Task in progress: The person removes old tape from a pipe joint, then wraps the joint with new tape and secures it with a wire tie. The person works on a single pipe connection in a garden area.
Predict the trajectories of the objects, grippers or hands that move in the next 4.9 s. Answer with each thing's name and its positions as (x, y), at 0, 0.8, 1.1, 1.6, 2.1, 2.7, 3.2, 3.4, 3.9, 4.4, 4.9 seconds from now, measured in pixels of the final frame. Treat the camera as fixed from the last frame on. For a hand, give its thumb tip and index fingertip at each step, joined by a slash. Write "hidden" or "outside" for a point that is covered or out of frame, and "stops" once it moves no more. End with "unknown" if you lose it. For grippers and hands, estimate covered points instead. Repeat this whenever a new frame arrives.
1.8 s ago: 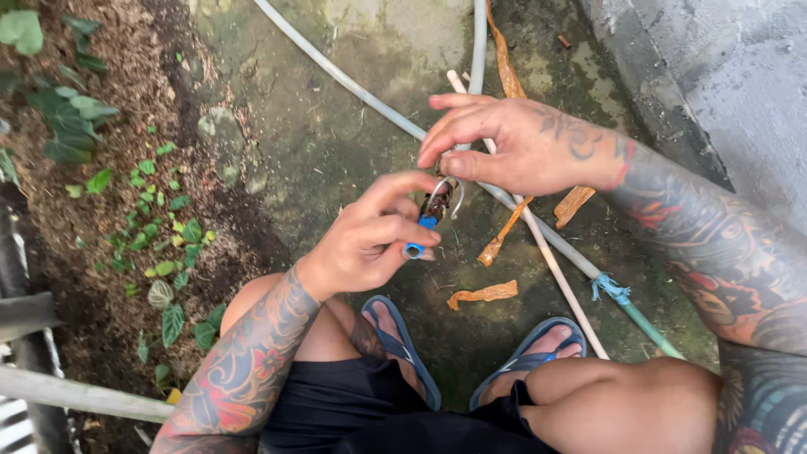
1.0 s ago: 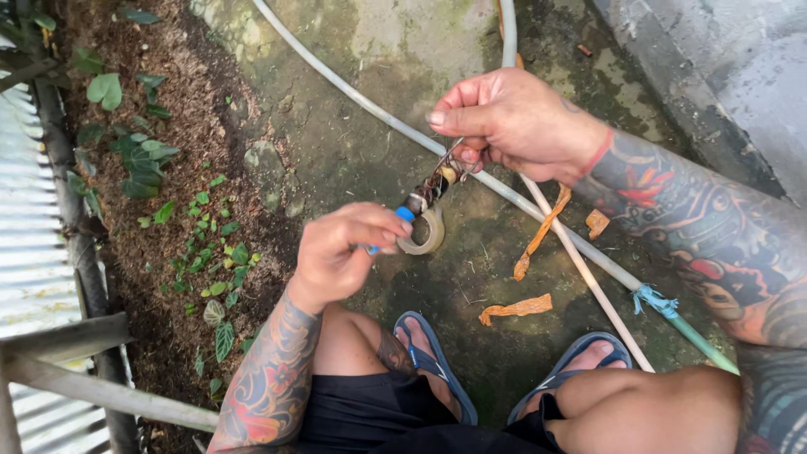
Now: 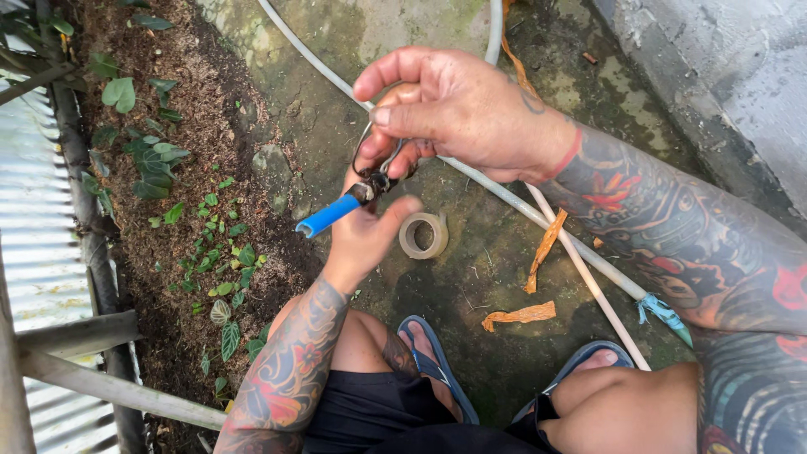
grey hose with metal valve and blue nozzle: (375, 183) (361, 168) (337, 156) (334, 150) (365, 155) (391, 167) (390, 168) (389, 176) (394, 174) (350, 163) (360, 169)
thin wire tie: hidden (394, 130) (375, 148) (387, 129) (408, 120) (436, 141) (431, 142) (424, 145) (410, 151) (397, 156) (393, 151)
left hand: (414, 193)/(379, 141) (369, 180)/(350, 166) (337, 168)/(332, 146) (329, 161)/(325, 138) (371, 169)/(355, 151) (410, 172)/(388, 144) (412, 158)/(410, 146) (418, 161)/(417, 149) (418, 167)/(400, 141) (369, 143)/(360, 128) (369, 150)/(359, 132)
right hand: (385, 123)/(364, 102) (400, 126)/(405, 136) (392, 165)/(398, 168) (408, 127)/(404, 129) (421, 105)/(420, 108) (458, 139)/(467, 135) (451, 136)/(458, 128) (453, 142)/(461, 134) (449, 110)/(437, 103) (415, 191)/(402, 187) (410, 182)/(380, 121)

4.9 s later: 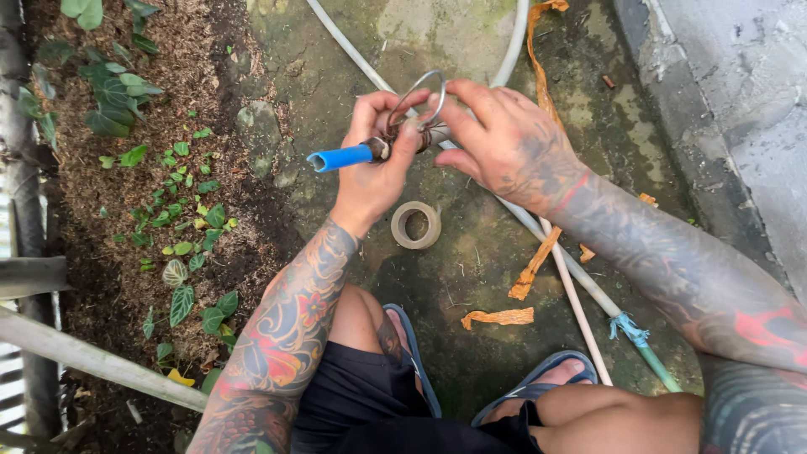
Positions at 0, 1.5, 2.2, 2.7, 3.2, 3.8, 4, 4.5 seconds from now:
grey hose with metal valve and blue nozzle: (396, 143) (396, 120) (404, 156) (417, 169) (426, 176) (426, 180) (430, 175) (442, 163)
thin wire tie: (435, 130) hidden hidden (438, 142) (445, 135) (447, 135) (452, 140) (456, 123)
left hand: (409, 124)/(400, 103) (423, 108)/(420, 101) (330, 99)/(393, 63) (427, 115)/(429, 117) (430, 131)/(432, 127) (436, 129)/(433, 127) (435, 136)/(435, 131) (423, 116)/(431, 122)
right hand: (446, 166)/(434, 96) (454, 133)/(463, 114) (450, 126)/(454, 119) (459, 136)/(463, 128) (469, 139)/(468, 140) (465, 130)/(459, 126) (464, 122)/(464, 125) (484, 111)/(481, 110)

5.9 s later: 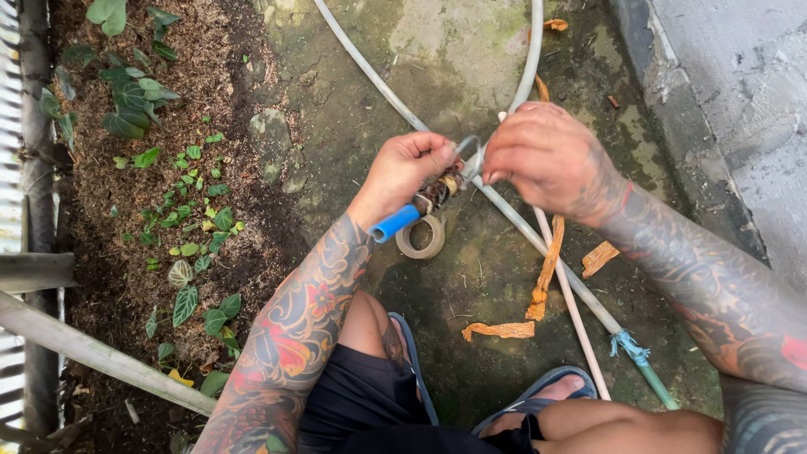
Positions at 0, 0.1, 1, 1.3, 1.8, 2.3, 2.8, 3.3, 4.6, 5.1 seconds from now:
grey hose with metal valve and blue nozzle: (438, 193) (444, 199) (435, 203) (431, 199) (434, 199) (432, 192) (450, 197) (448, 208) (434, 189) (447, 223)
thin wire tie: (469, 174) (469, 173) (472, 165) (472, 162) (460, 155) (462, 144) hidden hidden (468, 165) (466, 165)
left hand: (452, 152)/(458, 156) (460, 153)/(464, 158) (454, 168)/(458, 164) (443, 153)/(452, 155) (438, 168)/(438, 168) (436, 154)/(435, 156) (467, 150)/(471, 145) (461, 156)/(464, 140) (444, 141)/(436, 150) (474, 174)/(475, 171)
right hand: (486, 172)/(487, 167) (478, 182)/(480, 171) (428, 157)/(437, 148) (497, 150)/(498, 148) (474, 131)/(482, 130) (480, 123)/(476, 131) (452, 149)/(452, 146) (424, 174)/(423, 164) (512, 171)/(494, 162) (459, 186)/(457, 175)

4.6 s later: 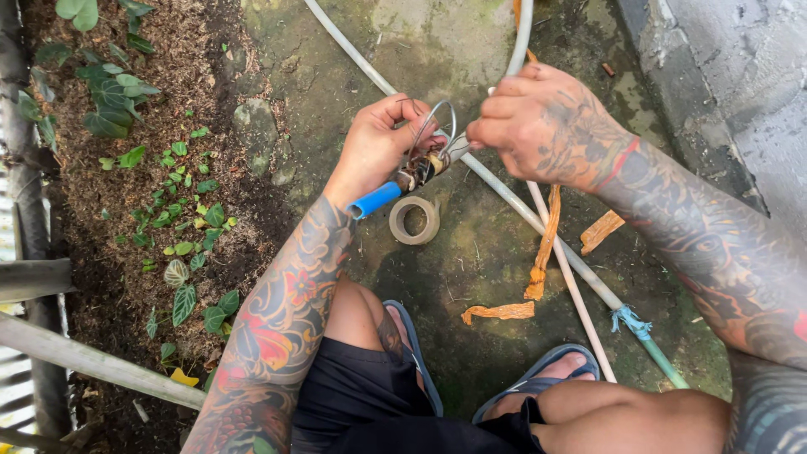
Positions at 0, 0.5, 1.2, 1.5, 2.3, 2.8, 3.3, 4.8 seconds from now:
grey hose with metal valve and blue nozzle: (421, 170) (437, 205) (433, 192) (439, 191) (445, 184) (446, 187) (440, 191) (422, 169)
thin wire tie: (455, 143) (453, 142) (450, 142) (448, 142) (455, 137) (458, 132) (450, 139) (441, 104)
left hand: (429, 119)/(421, 129) (464, 153)/(465, 150) (444, 160)/(450, 158) (444, 159)/(453, 155) (448, 145)/(451, 149) (451, 153)/(456, 150) (453, 143)/(457, 143) (435, 127)/(434, 123)
right hand: (501, 146)/(481, 138) (446, 166)/(442, 154) (463, 139)/(431, 101) (465, 150)/(446, 122) (463, 131)/(452, 122) (461, 117)/(461, 116) (461, 148)/(462, 138) (452, 85)/(455, 95)

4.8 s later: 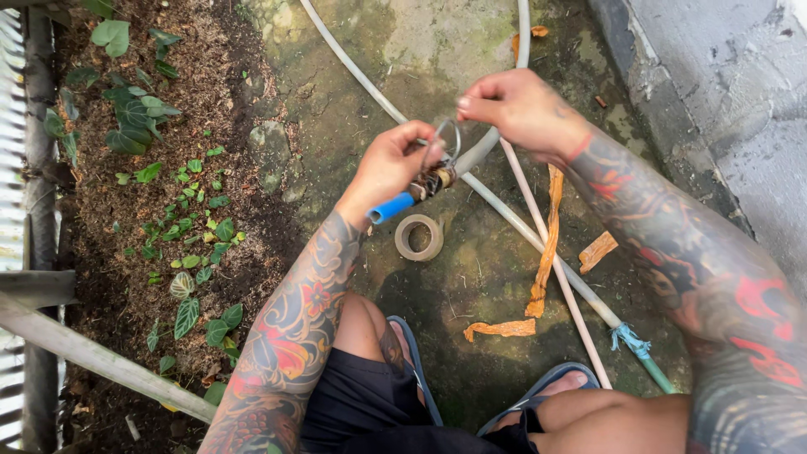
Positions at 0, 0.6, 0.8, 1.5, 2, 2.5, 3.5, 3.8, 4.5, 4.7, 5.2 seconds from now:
grey hose with metal valve and blue nozzle: (430, 184) (431, 143) (455, 152) (400, 120) (421, 153) (446, 205) (452, 232) (438, 238) (442, 239) (451, 233) (449, 227)
thin wire tie: (449, 126) hidden hidden hidden hidden (464, 177) (468, 195) (467, 196) (466, 198) (478, 188) (478, 184)
left hand: (443, 147)/(442, 143) (390, 120)/(398, 106) (455, 194)/(408, 95) (411, 128)/(424, 147) (439, 166)/(433, 151) (421, 170)/(422, 160) (459, 220)/(446, 177) (455, 225)/(444, 196) (448, 203)/(464, 196) (455, 204)/(471, 191) (472, 191)/(460, 187)
right hand: (460, 109)/(462, 118) (501, 83)/(488, 91) (496, 69)/(484, 83) (422, 236)/(413, 224) (485, 131)/(473, 151) (479, 201)/(477, 203) (484, 184)/(481, 181) (469, 196)/(464, 190) (477, 195)/(463, 174) (485, 188)/(484, 170) (487, 178)/(490, 172)

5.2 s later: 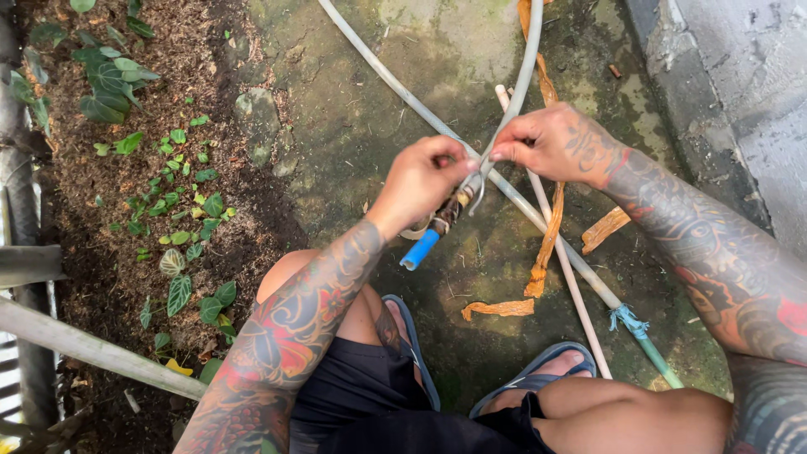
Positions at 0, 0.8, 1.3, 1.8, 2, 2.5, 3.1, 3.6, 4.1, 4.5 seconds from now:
grey hose with metal valve and blue nozzle: (451, 208) (439, 220) (443, 218) (452, 216) (460, 214) (468, 211) (449, 217) (459, 225) (465, 229) (456, 233)
thin wire tie: (483, 163) (464, 158) (460, 179) (477, 172) (478, 176) (482, 180) (469, 175) (480, 192) hidden hidden
left hand: (476, 170)/(464, 166) (422, 195)/(447, 145) (438, 161)/(435, 157) (492, 133)/(494, 146) (457, 107)/(459, 125) (448, 97)/(450, 115) (501, 119)/(497, 121) (467, 192)/(466, 191) (481, 192)/(484, 191) (461, 186)/(470, 177)
right hand: (493, 156)/(497, 149) (468, 154)/(476, 149) (470, 155)/(481, 150) (488, 142)/(487, 138) (499, 144)/(499, 144) (518, 150)/(520, 148) (473, 193)/(475, 192) (494, 178)/(494, 178) (473, 184)/(472, 183) (436, 188)/(437, 179)

